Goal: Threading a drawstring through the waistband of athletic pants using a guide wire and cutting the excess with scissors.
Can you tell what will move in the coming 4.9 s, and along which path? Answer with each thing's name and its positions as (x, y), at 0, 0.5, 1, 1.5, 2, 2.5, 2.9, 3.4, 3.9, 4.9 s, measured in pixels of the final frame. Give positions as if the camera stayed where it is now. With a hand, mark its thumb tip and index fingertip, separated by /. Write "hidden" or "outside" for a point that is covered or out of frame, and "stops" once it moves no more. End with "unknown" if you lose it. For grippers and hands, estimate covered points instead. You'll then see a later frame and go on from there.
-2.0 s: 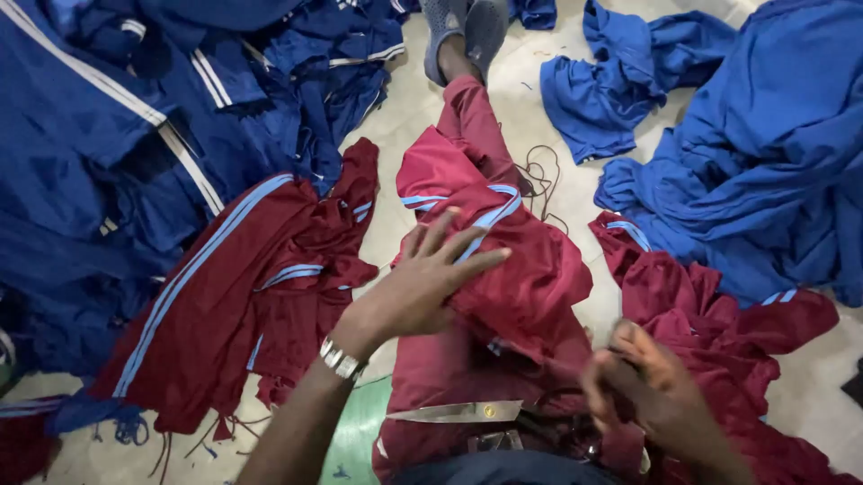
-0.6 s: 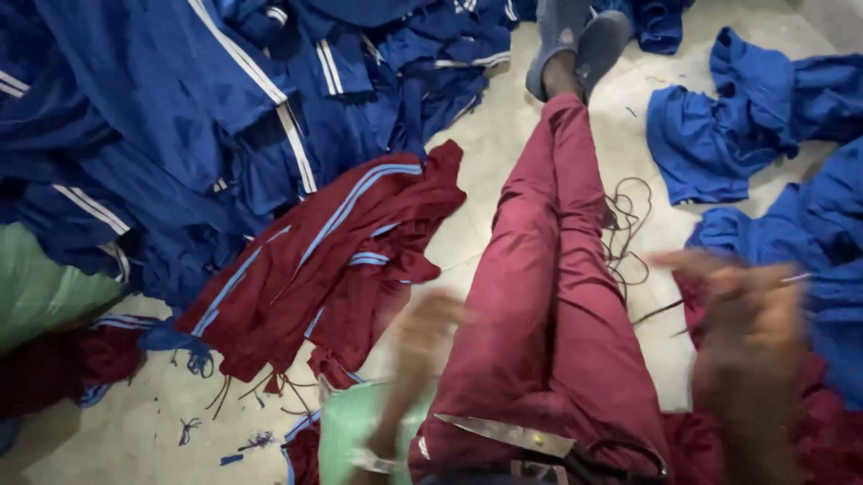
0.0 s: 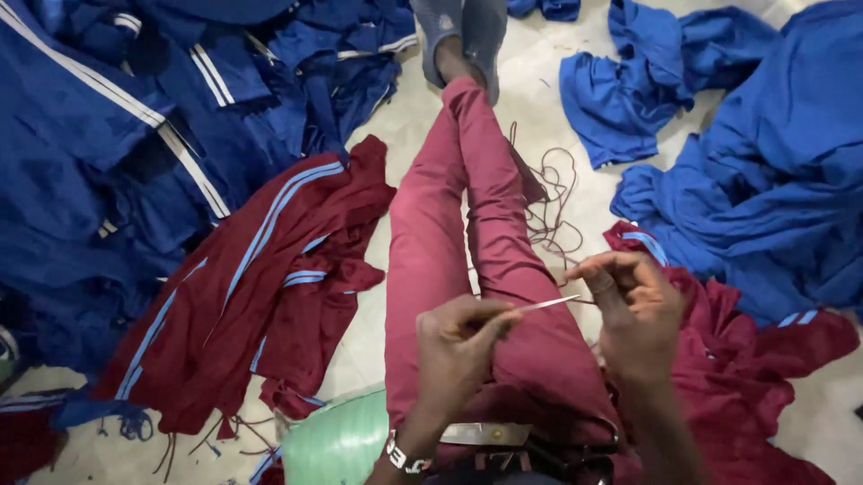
thin metal guide wire: (542, 304) (511, 295) (498, 294) (497, 302) (506, 286) (512, 281) (515, 281) (508, 291) (504, 286) (475, 284)
long maroon drawstring cord: (556, 213) (544, 200) (538, 199) (537, 201) (535, 203) (536, 203) (535, 204) (536, 202) (542, 205) (554, 211)
left hand: (523, 317)/(517, 309) (511, 275)/(510, 262) (504, 275)/(509, 262) (505, 285)/(514, 276) (508, 288)/(516, 282) (510, 291)/(518, 281) (513, 296)/(518, 285) (516, 302)/(513, 281) (515, 285)/(513, 274) (481, 281)/(482, 277)
right hand: (587, 263)/(591, 271) (529, 263)/(536, 260) (524, 252)/(524, 246) (509, 262)/(514, 253) (514, 264)/(517, 260) (522, 266)/(522, 267) (526, 279)/(526, 275) (521, 284)/(513, 278) (557, 256)/(548, 257) (670, 380)/(680, 388)

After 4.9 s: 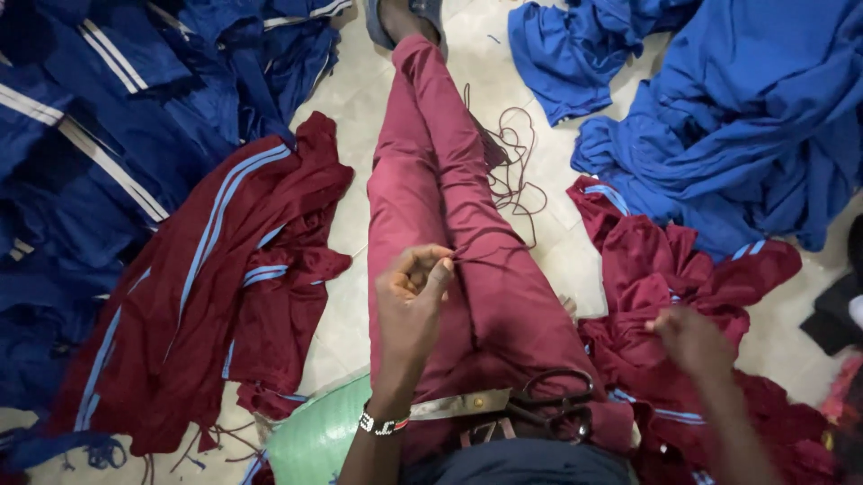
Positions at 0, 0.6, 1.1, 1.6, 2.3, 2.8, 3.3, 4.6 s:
maroon track pants with light blue stripes: (694, 366) (746, 305) (590, 83) (411, 195) (425, 205) (438, 239) (421, 262) (426, 269)
long maroon drawstring cord: (515, 175) (516, 179) (514, 184) (500, 193) (513, 193) (509, 169) (510, 210) (486, 161)
left hand: (448, 259)/(449, 255) (455, 274)/(458, 270) (532, 327)/(530, 330) (512, 339)/(510, 313) (429, 281)/(433, 267) (395, 259)/(390, 241) (467, 235)/(458, 189) (357, 284)/(373, 248)
right hand: (643, 325)/(651, 332) (788, 242)/(799, 238) (605, 136)/(638, 65) (507, 338)/(484, 313) (540, 275)/(541, 277) (518, 207)/(552, 209) (456, 253)/(533, 196) (477, 247)/(514, 222)

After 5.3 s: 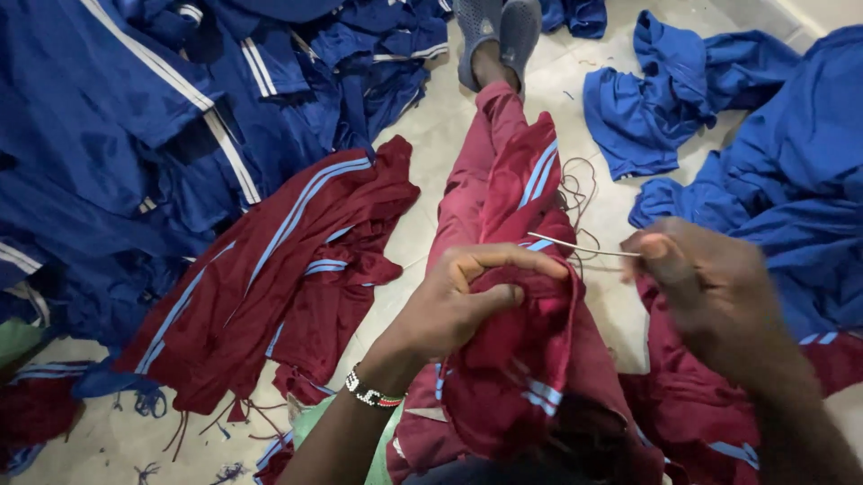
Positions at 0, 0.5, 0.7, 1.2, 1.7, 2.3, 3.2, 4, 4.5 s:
maroon track pants with light blue stripes: (519, 290) (530, 296) (531, 297) (536, 296) (559, 257) (573, 265) (587, 255) (607, 271) (594, 275)
thin metal guide wire: (587, 248) (617, 272) (615, 277) (585, 299) hidden hidden hidden hidden hidden
long maroon drawstring cord: (580, 199) (585, 198) (587, 193) (589, 180) (592, 175) (597, 185) (605, 187) (617, 190) (607, 192)
left hand: (531, 291)/(560, 276) (546, 308)/(580, 268) (546, 308)/(584, 271) (565, 326)/(594, 288) (582, 324)/(595, 291) (536, 285)/(577, 265) (604, 246)/(614, 247) (627, 260)/(624, 251) (556, 267)/(588, 238)
right hand: (653, 243)/(626, 286) (673, 278)/(670, 276) (675, 280)/(675, 277) (617, 289)/(618, 296) (590, 326)/(569, 288) (607, 270)/(604, 259) (641, 223)/(628, 240) (642, 275)/(651, 258) (646, 260)/(652, 254)

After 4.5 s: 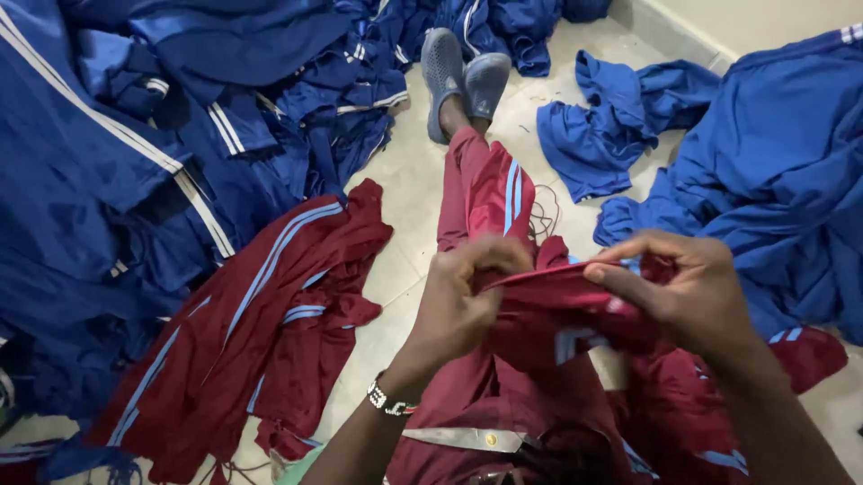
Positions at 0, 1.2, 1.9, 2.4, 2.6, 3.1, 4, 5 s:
maroon track pants with light blue stripes: (542, 290) (545, 281) (557, 285) (561, 290) (571, 299) (571, 296) (552, 295) (542, 286)
long maroon drawstring cord: (545, 213) (548, 214) (549, 212) (555, 216) (561, 219) (554, 212) (549, 217) (546, 219)
left hand: (508, 285)/(531, 255) (581, 310)/(559, 315) (572, 273)/(539, 327) (580, 335)/(547, 384) (557, 316)/(549, 327) (571, 281)/(588, 266) (488, 305)/(518, 279) (553, 311)/(556, 323)
right hand: (589, 271)/(594, 265) (595, 291)/(578, 303) (621, 254)/(668, 259) (635, 231)/(633, 205) (621, 317)/(604, 217) (571, 291)/(581, 255) (587, 272)/(594, 270) (556, 287)/(575, 299)

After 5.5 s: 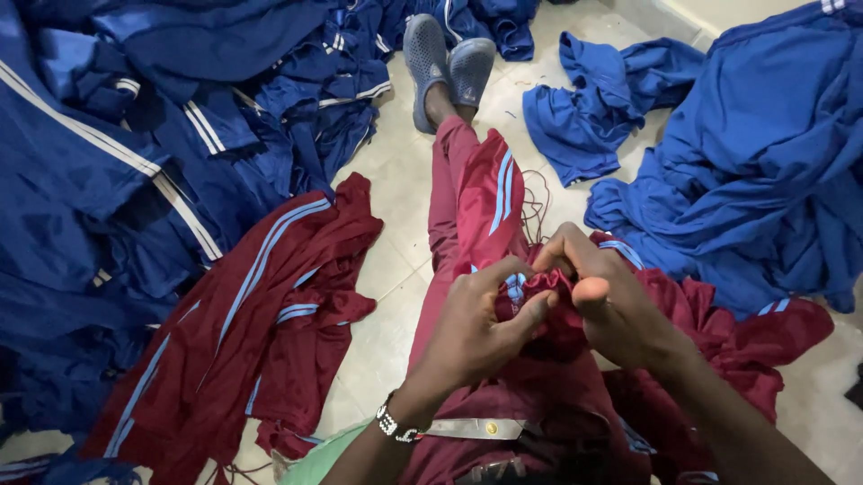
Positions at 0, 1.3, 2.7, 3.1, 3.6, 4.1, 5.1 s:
maroon track pants with light blue stripes: (537, 283) (509, 283) (552, 291) (557, 292) (548, 314) (511, 264) (535, 284)
long maroon drawstring cord: (534, 205) (530, 210) (534, 205) (527, 204) (529, 212) (527, 191) (525, 189)
left hand: (553, 297)/(532, 294) (478, 293)/(451, 334) (533, 288)/(539, 259) (547, 283)/(542, 285) (538, 254)/(538, 278) (497, 283)/(490, 229) (519, 295)/(526, 276)
right hand: (601, 288)/(537, 268) (586, 273)/(568, 187) (548, 269)/(543, 246) (577, 245)/(583, 248) (531, 287)/(534, 292) (521, 274)/(522, 268) (589, 212)/(561, 227)

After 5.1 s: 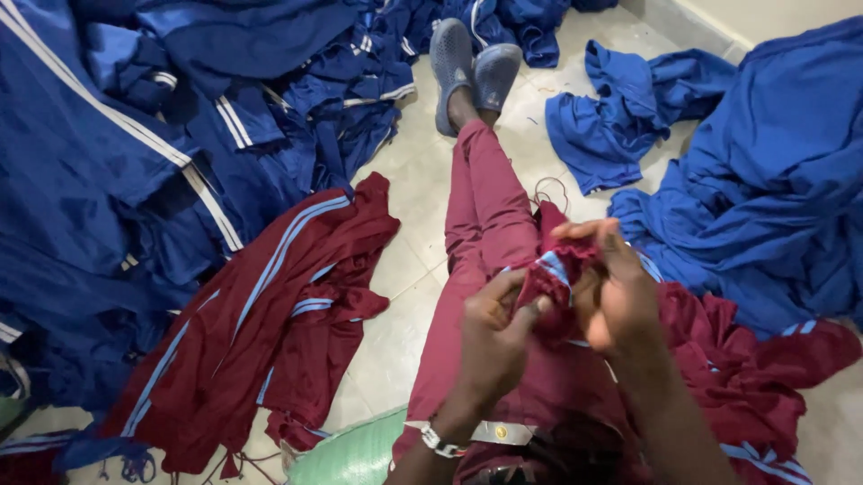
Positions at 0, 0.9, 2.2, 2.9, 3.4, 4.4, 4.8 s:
maroon track pants with light blue stripes: (557, 290) (553, 318) (550, 332) (555, 342) (554, 353) (570, 307) (578, 278)
thin metal guide wire: hidden (559, 242) (534, 236) (552, 262) hidden hidden hidden
long maroon drawstring cord: (552, 194) (554, 194) (556, 194) (558, 206) (554, 207) (557, 217) hidden
left hand: (541, 299)/(549, 280) (524, 316)/(515, 342) (526, 274)/(536, 263) (526, 295)/(531, 290) (570, 325)/(566, 330) (527, 283)/(525, 278) (567, 229)/(543, 239)
right hand: (615, 220)/(586, 234) (582, 178)/(575, 208) (550, 233)/(532, 219) (566, 246)/(561, 252) (546, 251)/(529, 261) (577, 259)/(570, 242) (585, 221)/(595, 196)

